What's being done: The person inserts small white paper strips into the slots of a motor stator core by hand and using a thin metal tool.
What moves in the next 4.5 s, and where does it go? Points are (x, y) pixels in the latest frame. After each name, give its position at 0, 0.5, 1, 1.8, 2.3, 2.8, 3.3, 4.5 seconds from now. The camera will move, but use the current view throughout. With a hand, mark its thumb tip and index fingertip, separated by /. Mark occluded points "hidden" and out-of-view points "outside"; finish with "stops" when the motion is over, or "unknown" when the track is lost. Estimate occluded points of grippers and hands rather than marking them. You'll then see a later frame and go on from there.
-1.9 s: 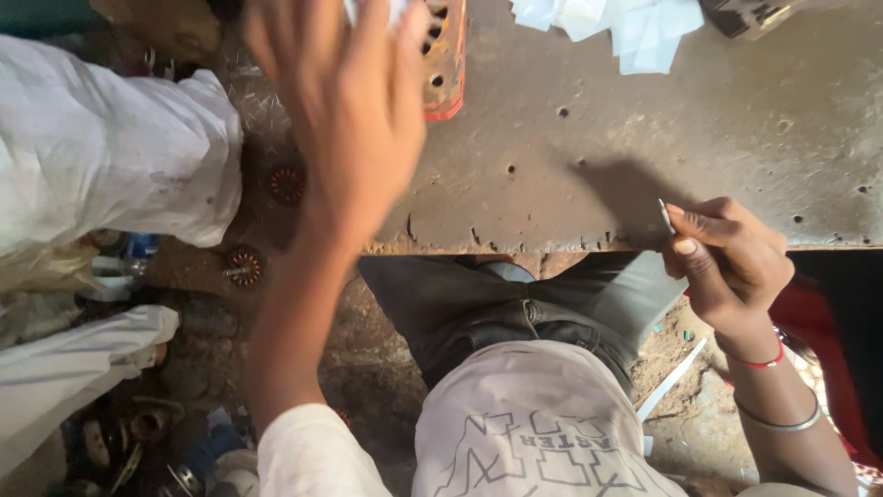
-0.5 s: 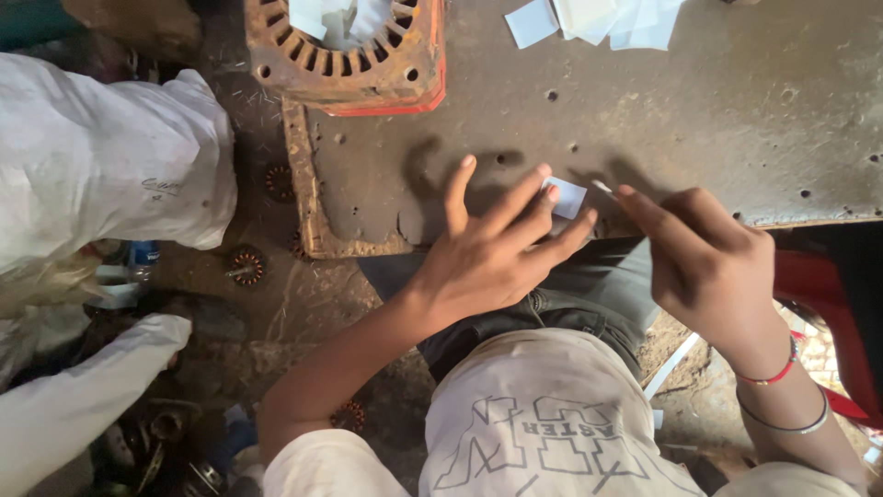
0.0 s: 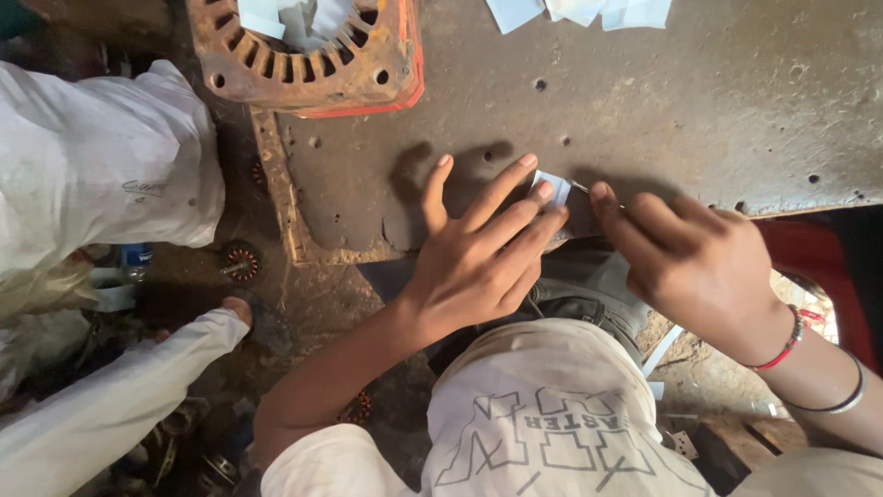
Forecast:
thin metal tool: (582, 189) (573, 253) (586, 213) (554, 221) (640, 184) (640, 184) (606, 204) (556, 259)
small white paper piece: (552, 191) (532, 200) (538, 196) (522, 189) hidden hidden hidden hidden
small white paper piece: (515, 11) (515, 11) (515, 11) (515, 11) (515, 11) (515, 11) (525, 189) (532, 192)
left hand: (541, 243)/(558, 199) (552, 227)/(551, 202) (528, 236)/(550, 212) (521, 236)/(533, 194) (450, 171)/(466, 162) (499, 122)/(515, 69) (522, 244)/(528, 198) (543, 229)/(536, 199)
right hand: (648, 245)/(595, 190) (634, 268)/(582, 250) (661, 251)/(609, 214) (616, 243)/(570, 214) (656, 207)/(646, 186) (655, 203)/(645, 181) (642, 218)/(620, 195) (618, 278)/(573, 253)

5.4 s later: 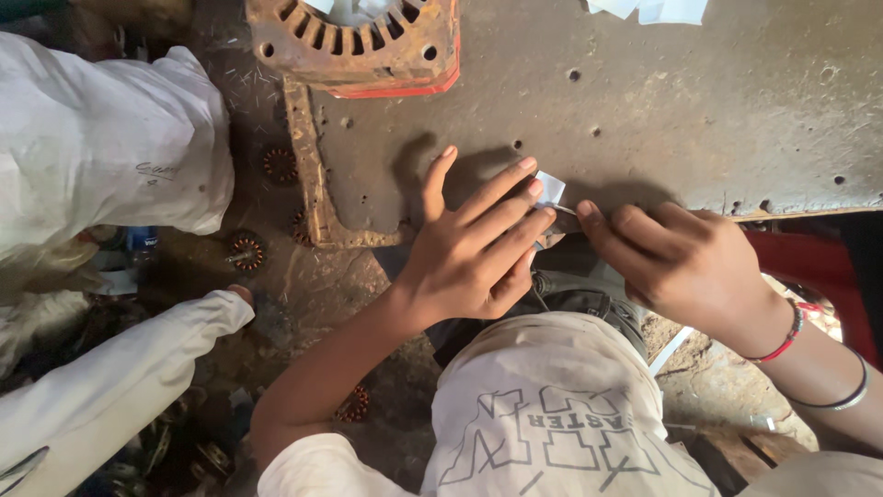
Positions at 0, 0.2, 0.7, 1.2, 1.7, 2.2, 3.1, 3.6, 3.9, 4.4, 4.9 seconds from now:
thin metal tool: (566, 210) (574, 192) (599, 207) (666, 161) (661, 169) (662, 167) (565, 164) (546, 258) (565, 189) (558, 181) (555, 213)
small white paper piece: (548, 189) (545, 190) (541, 209) hidden hidden hidden hidden hidden hidden hidden hidden
small white paper piece: hidden hidden hidden hidden outside (536, 119) (531, 156) (530, 167) (527, 168) (531, 172) (528, 177)
left hand: (529, 251)/(544, 213) (527, 248)/(546, 213) (541, 236)/(554, 215) outside (541, 71)/(515, 6) (544, 176)/(535, 126) (529, 213)/(541, 167) (526, 205)/(527, 179) (518, 211)/(533, 183) (509, 230)/(527, 194) (522, 229)/(540, 178)
right hand: (640, 250)/(586, 203) (638, 241)/(589, 191) (656, 213)/(613, 209) (674, 177)/(669, 157) (672, 189)/(662, 166) (671, 182)/(665, 164) (619, 221)/(577, 165) (600, 272)/(565, 244) (636, 229)/(589, 189) (626, 241)/(577, 179) (630, 246)/(575, 210)

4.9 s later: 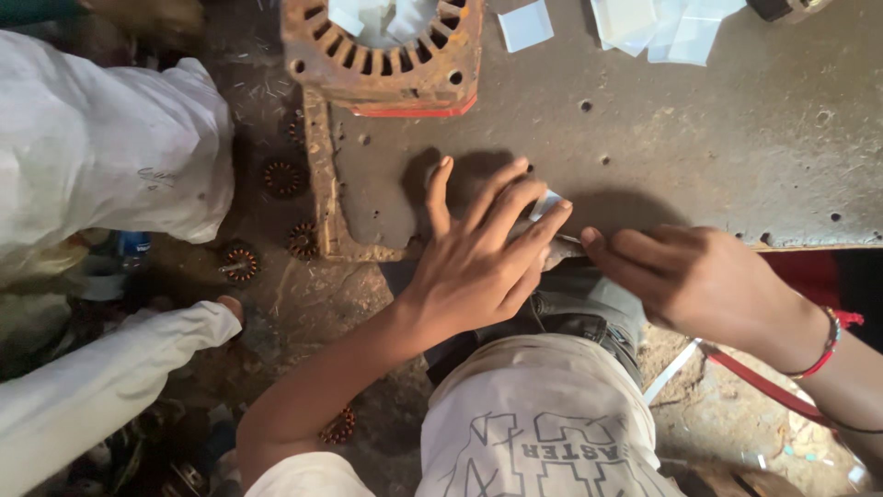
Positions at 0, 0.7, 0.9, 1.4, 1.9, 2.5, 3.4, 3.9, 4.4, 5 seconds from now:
thin metal tool: (570, 240) (673, 205) (677, 207) (615, 215) (581, 220) (577, 272) (571, 224) (568, 212) (688, 203) (692, 206)
small white paper piece: (524, 25) (524, 25) (519, 26) (550, 199) (553, 199) (544, 202) (540, 214) (541, 211) hidden hidden
left hand: (538, 258)/(559, 208) (504, 96)/(515, 35) (590, 116)/(560, 24) (548, 260)/(564, 215) (547, 253)/(559, 217) (548, 242)/(558, 212) (533, 260)/(556, 232) (530, 246)/(550, 210) (542, 223)/(555, 217) (589, 75)/outside
right hand: (644, 277)/(591, 239) (688, 226)/(680, 201) (690, 229)/(679, 207) (654, 237)/(634, 213) (644, 272)/(601, 213) (647, 293)/(601, 263) (643, 278)/(592, 221) (625, 267)/(585, 215) (696, 219)/(689, 204) (698, 222)/(694, 199)

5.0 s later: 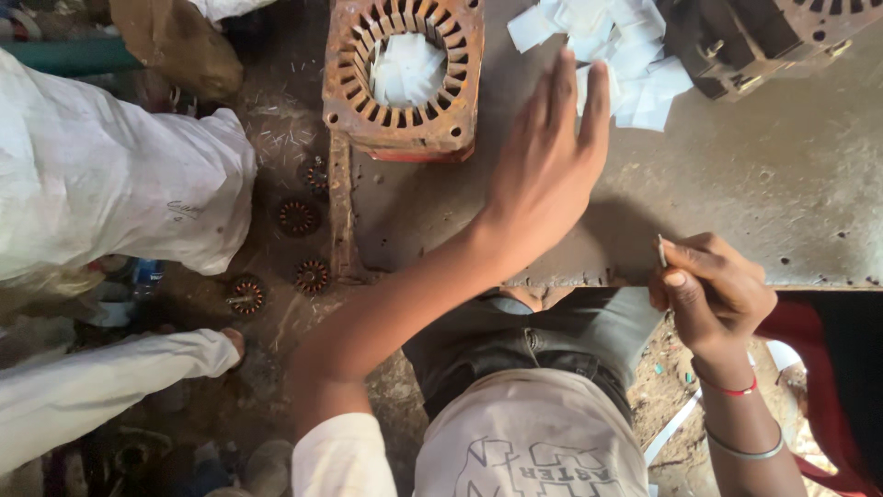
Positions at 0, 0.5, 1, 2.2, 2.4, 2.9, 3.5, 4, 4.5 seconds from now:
thin metal tool: (661, 251) (658, 258) (656, 259) (563, 297) (580, 315) (569, 265) (560, 281) (637, 249) (645, 259)
small white paper piece: hidden (545, 126) (548, 250) (535, 247) (545, 256) (543, 260) hidden hidden hidden
left hand: (572, 141)/(588, 65) (561, 195)/(550, 138) (530, 268)/(542, 237) (560, 275)/(547, 252) (540, 301)/(539, 258) (539, 316)/(549, 275) (539, 293)/(552, 251) (427, 99)/(432, 69) (567, 138)/(536, 75)
right hand: (666, 265)/(662, 246) (666, 270)/(655, 253) (657, 271)/(649, 255) (634, 323)/(574, 291) (632, 332)/(595, 309) (630, 317)/(581, 262) (628, 309)/(581, 279) (659, 266)/(647, 248) (655, 271)/(648, 252)

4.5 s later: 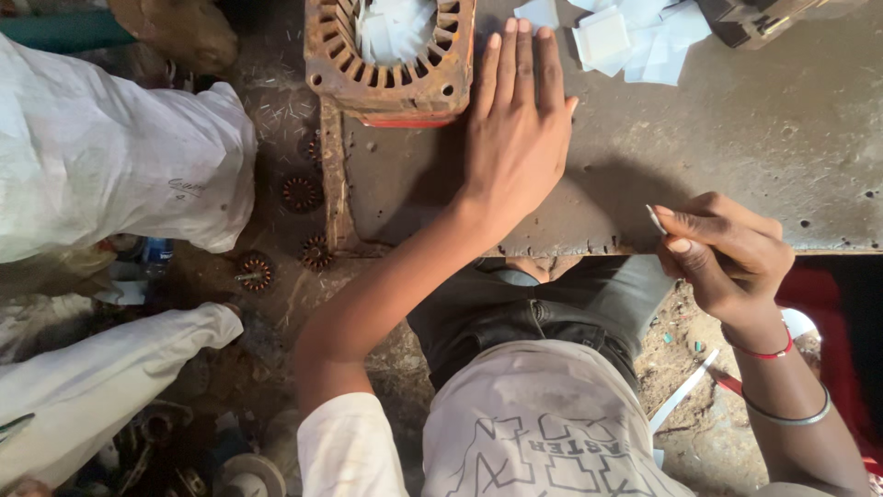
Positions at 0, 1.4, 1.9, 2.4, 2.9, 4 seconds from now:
thin metal tool: (657, 221) (574, 270) (576, 211) (572, 221) (679, 209) (699, 199)
small white paper piece: (537, 15) (557, 190) (547, 210) (546, 200) hidden hidden
left hand: (574, 93)/(541, 22) (546, 236)/(560, 211) (544, 259)/(557, 227) (544, 249)/(559, 201) (536, 259)/(554, 237) (609, 60)/(616, 34)
right hand: (667, 233)/(660, 213) (633, 292)/(591, 258) (638, 260)/(590, 213) (627, 256)/(586, 216) (684, 224)/(678, 195) (702, 224)/(707, 190)

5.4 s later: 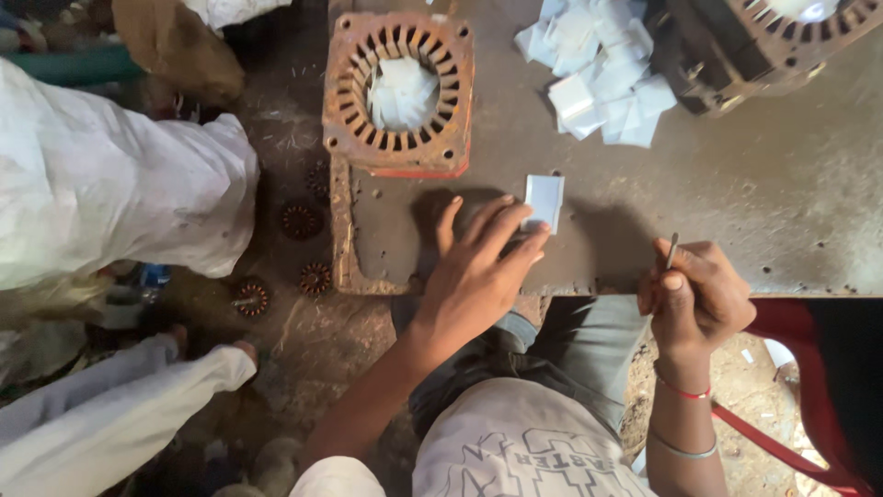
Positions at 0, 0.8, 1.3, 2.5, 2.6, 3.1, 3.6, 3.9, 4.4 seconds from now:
thin metal tool: (671, 253) (546, 262) (548, 265) (563, 250) (564, 246) (561, 249) (561, 245) (561, 252) (556, 259)
small white paper piece: (539, 218) (528, 243) (524, 238) (535, 248) (530, 248) (529, 246) (532, 251) (535, 254) (535, 260)
left hand: (536, 260)/(545, 231) (521, 289)/(532, 260) (527, 266)/(539, 240) (525, 278)/(545, 266) (528, 277)/(540, 256) (524, 277)/(543, 257) (525, 281)/(542, 269) (521, 274)/(538, 259) (532, 310)/(549, 275)
right hand: (664, 266)/(656, 244) (605, 315)/(560, 260) (610, 317)/(563, 266) (611, 284)/(579, 254) (609, 283)/(578, 253) (609, 286)/(576, 252) (606, 284)/(574, 249) (605, 288)/(573, 254) (608, 301)/(567, 258)

